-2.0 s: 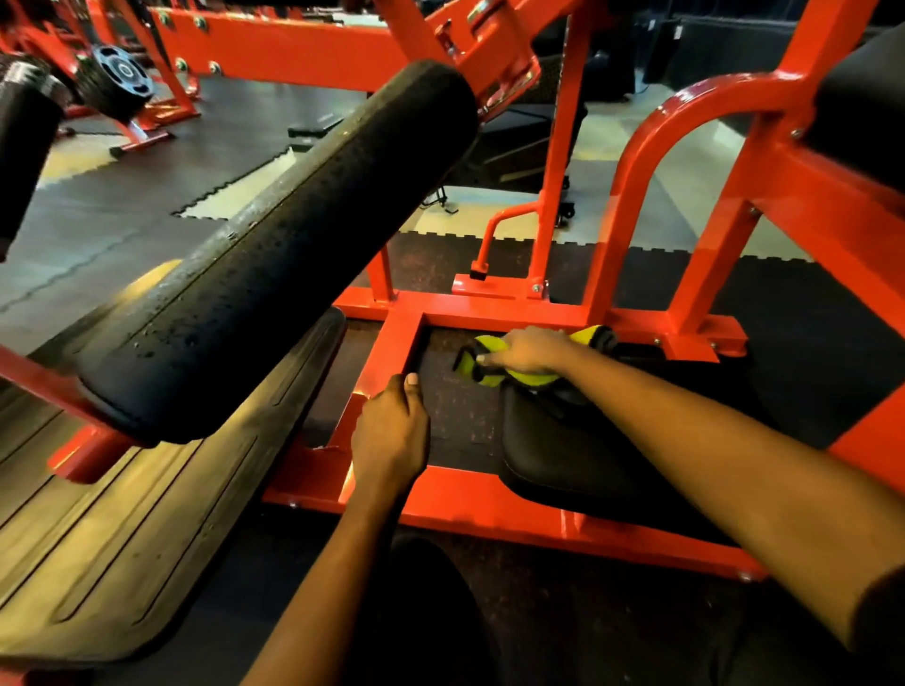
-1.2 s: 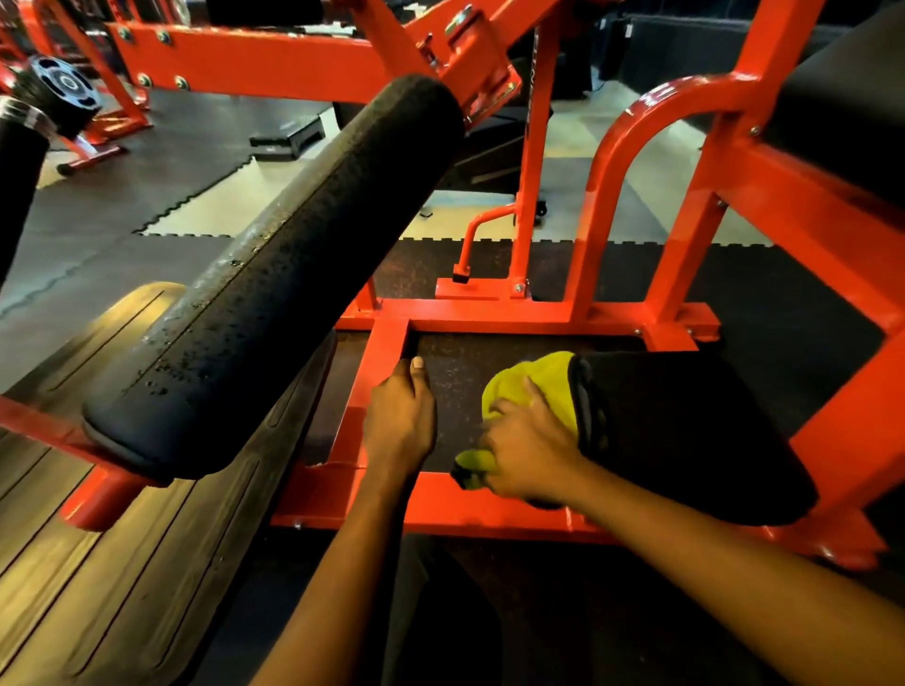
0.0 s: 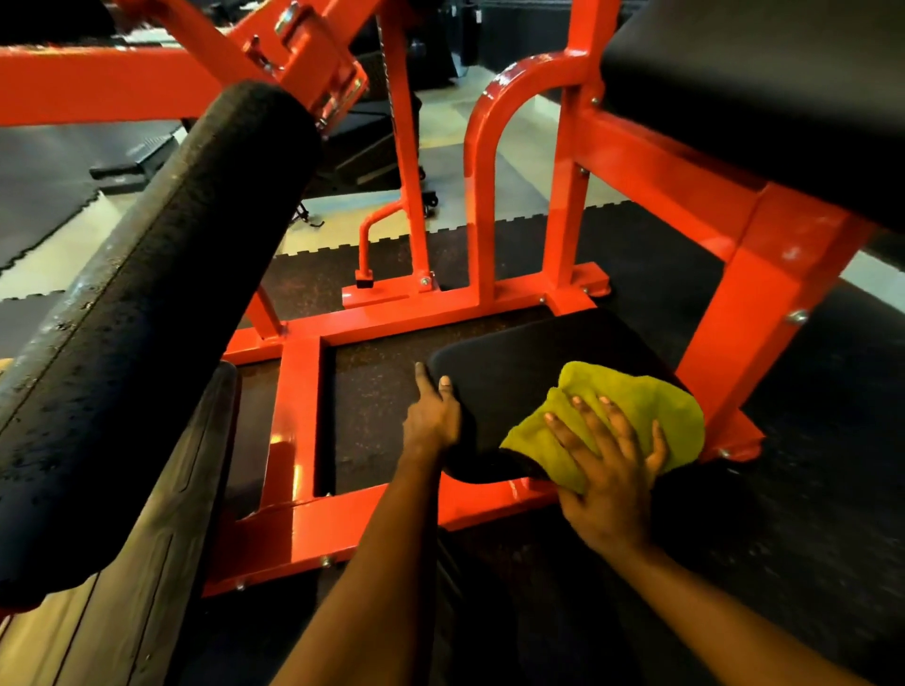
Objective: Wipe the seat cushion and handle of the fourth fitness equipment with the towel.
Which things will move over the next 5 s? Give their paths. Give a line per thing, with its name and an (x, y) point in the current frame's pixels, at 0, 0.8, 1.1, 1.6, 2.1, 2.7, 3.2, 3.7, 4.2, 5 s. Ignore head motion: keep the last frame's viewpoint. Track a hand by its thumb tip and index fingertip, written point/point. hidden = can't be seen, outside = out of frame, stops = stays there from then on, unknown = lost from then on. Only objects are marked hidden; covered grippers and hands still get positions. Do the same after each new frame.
yellow-green towel with dark trim: (611, 420) (650, 369) (521, 301) (236, 113) (167, 243) (186, 214) (205, 182) (225, 129) (218, 163) (31, 420)
left hand: (444, 379)/(417, 366) (439, 377)/(421, 365) (358, 327)/(364, 346) outside outside outside outside outside outside outside
right hand: (550, 476)/(549, 412) (578, 339)/(589, 339) (514, 262)/(512, 270) (196, 54)/(221, 60) (73, 326)/(49, 242) (67, 232)/(94, 197) (109, 184)/(130, 152) (130, 129)/(154, 96) (99, 157)/(146, 152) outside

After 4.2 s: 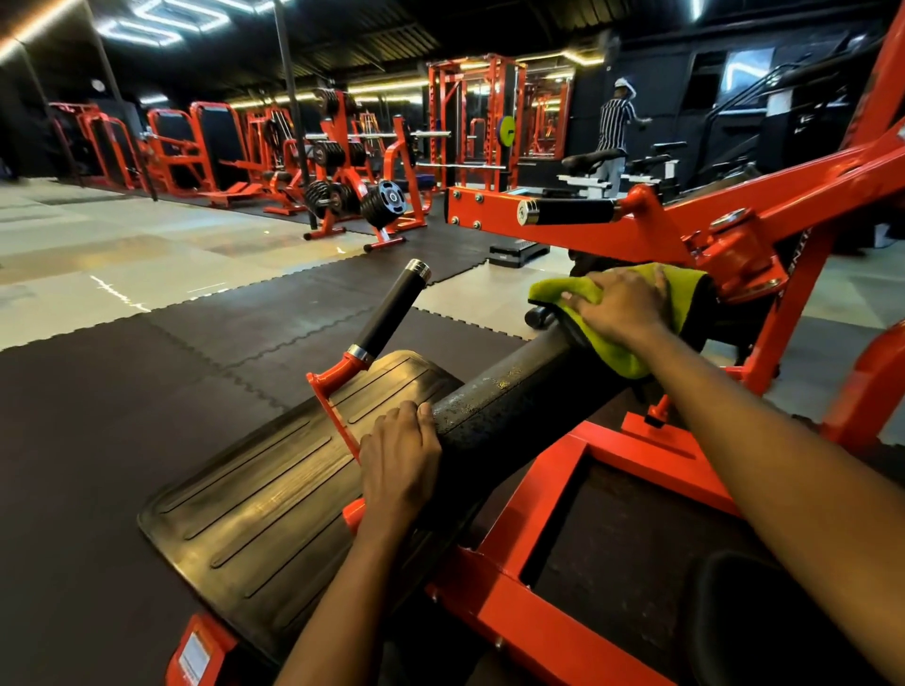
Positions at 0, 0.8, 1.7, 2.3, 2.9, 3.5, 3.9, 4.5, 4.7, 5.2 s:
yellow-green towel with dark trim: (625, 314) (466, 428) (480, 411) (620, 316) (565, 348) (658, 293) (489, 421) (437, 483) (438, 492) (367, 480)
left hand: (423, 403)/(426, 429) (371, 500)/(379, 495) (351, 483)/(358, 460) (432, 413)/(432, 398) (428, 408)/(428, 414) (427, 421)/(429, 423) (358, 437)/(362, 402) (376, 437)/(370, 379) (383, 407)/(412, 363) (394, 375)/(380, 336)
right hand: (561, 291)/(582, 291) (387, 435)/(408, 413) (437, 396)/(437, 374) (597, 291)/(602, 281) (499, 369)/(498, 340) (636, 285)/(634, 264) (422, 435)/(420, 406) (464, 385)/(436, 372) (541, 355)/(485, 368) (447, 443)/(478, 396)

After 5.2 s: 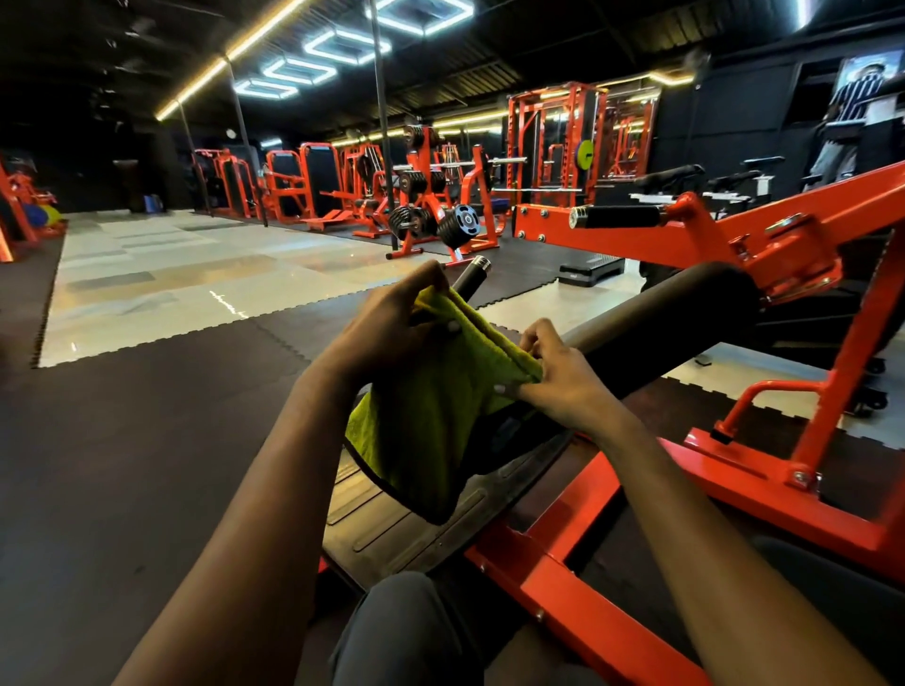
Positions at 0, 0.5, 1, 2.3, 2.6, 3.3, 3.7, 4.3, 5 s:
yellow-green towel with dark trim: (431, 403) (498, 418) (536, 402) (696, 310) (698, 302) (684, 305) (680, 306) (593, 348) (531, 397)
left hand: (455, 324)/(447, 296) (438, 362)/(431, 355) (457, 408)/(452, 388) (480, 411)/(471, 398) (484, 416)/(475, 400) (479, 421)/(471, 405) (478, 429)/(469, 404) (432, 448)/(426, 431) (432, 446)/(419, 425)
right hand: (493, 387)/(519, 352) (571, 360)/(561, 331) (463, 406)/(487, 370) (639, 279)/(653, 279) (658, 259)/(673, 263) (618, 278)/(638, 281) (623, 288)/(632, 280) (525, 337)/(528, 338) (472, 370)/(486, 362)

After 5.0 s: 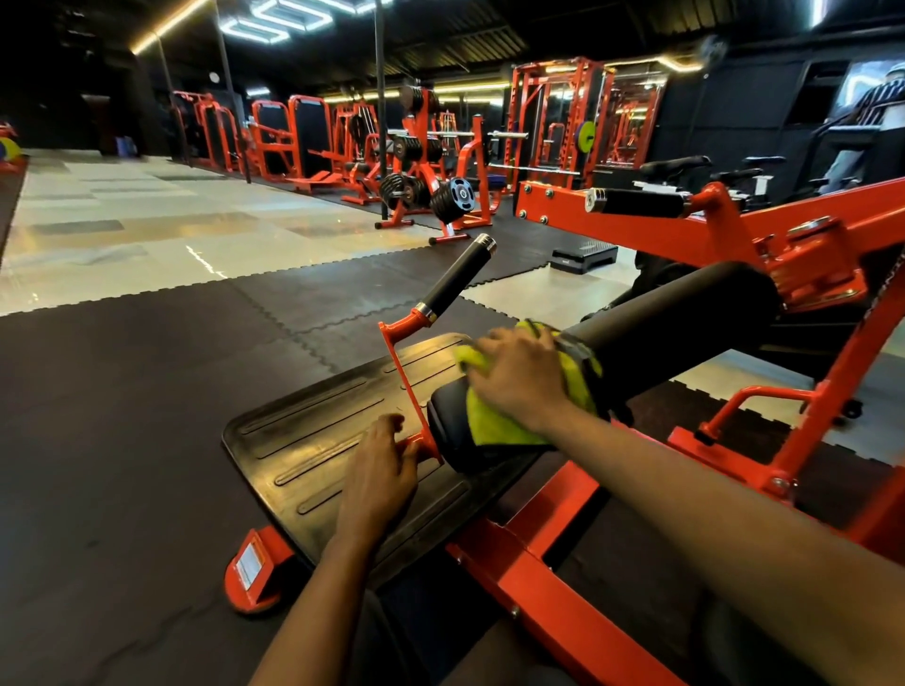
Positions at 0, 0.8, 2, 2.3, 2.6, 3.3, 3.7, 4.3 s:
yellow-green towel with dark trim: (530, 396) (559, 380) (722, 311) (701, 314) (721, 295) (690, 310) (661, 331) (510, 398)
left hand: (418, 443)/(405, 418) (452, 409)/(440, 392) (532, 369)/(529, 359) (535, 369)/(530, 360) (533, 371)/(528, 360) (541, 393)/(535, 366) (457, 412)/(462, 386) (410, 456)/(411, 434)
right hand: (468, 362)/(483, 353) (502, 352)/(514, 343) (678, 269)/(689, 271) (658, 279)/(670, 280) (659, 262)/(669, 270) (632, 275)/(643, 280) (567, 307)/(580, 316) (418, 394)/(429, 384)

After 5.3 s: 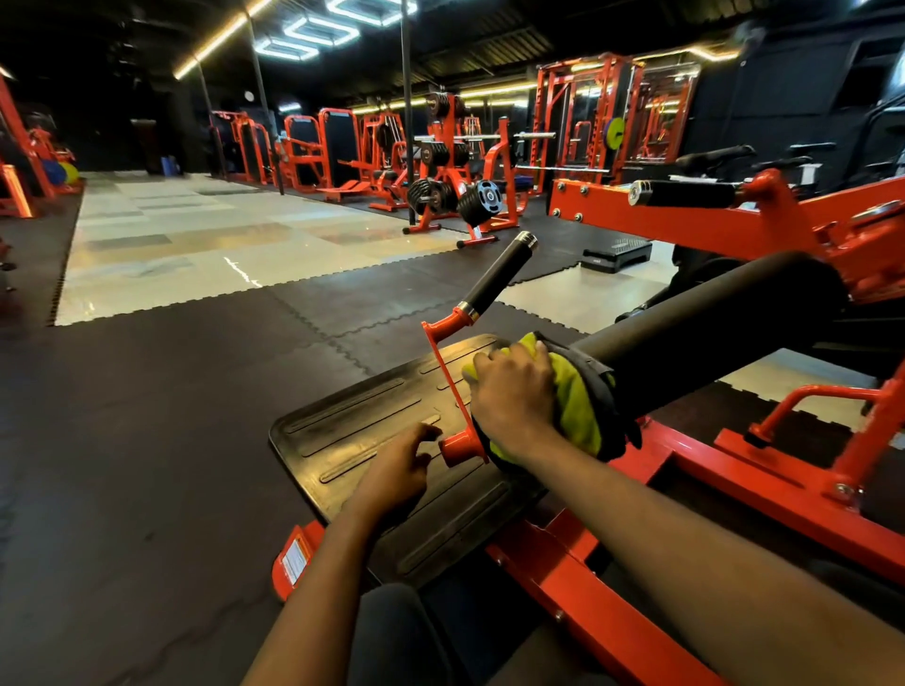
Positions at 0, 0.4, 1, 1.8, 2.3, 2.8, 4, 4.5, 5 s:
yellow-green towel with dark trim: (554, 399) (530, 366) (525, 407) (568, 405) (616, 375) (642, 363) (737, 321) (801, 282) (779, 289)
left hand: (421, 453)/(435, 422) (490, 349)/(493, 288) (509, 332)/(502, 323) (455, 413)/(453, 401) (476, 400)/(482, 380) (499, 396)/(494, 375) (558, 360)/(549, 352) (568, 378)/(553, 370) (572, 388)/(558, 375)
right hand: (469, 365)/(484, 365) (541, 275)/(526, 297) (547, 310)/(543, 319) (477, 394)/(512, 339) (586, 312)/(604, 311) (585, 320)/(602, 304) (708, 279)/(710, 256) (755, 247)/(761, 229) (679, 267)/(685, 251)

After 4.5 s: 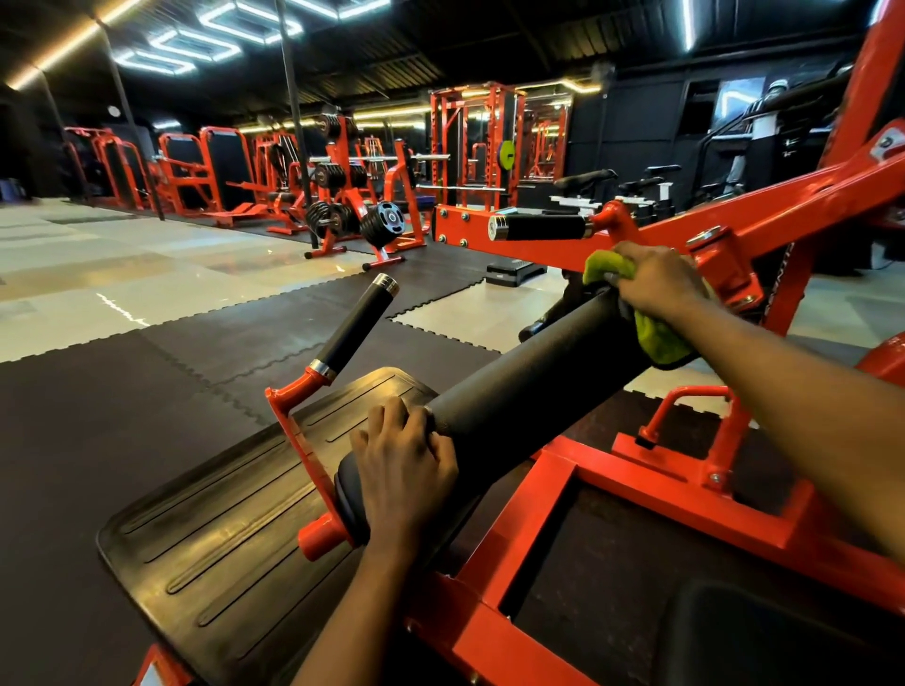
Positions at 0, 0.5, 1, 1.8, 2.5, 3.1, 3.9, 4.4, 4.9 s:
yellow-green towel with dark trim: (651, 308) (631, 319) (585, 347) (415, 445) (432, 444) (517, 408) (651, 319) (619, 337) (583, 353)
left hand: (436, 437)/(423, 427) (439, 451)/(427, 434) (380, 478)/(374, 460) (317, 525)/(325, 526) (314, 514)/(306, 479) (409, 449)/(405, 428) (452, 413)/(451, 403) (470, 451)/(460, 415) (405, 480)/(406, 448)
right hand: (608, 277)/(612, 259) (542, 302)/(547, 284) (496, 334)/(504, 319) (344, 437)/(340, 417) (370, 410)/(366, 399) (445, 386)/(459, 363) (593, 286)/(601, 272) (574, 300)/(575, 284) (496, 348)/(500, 334)

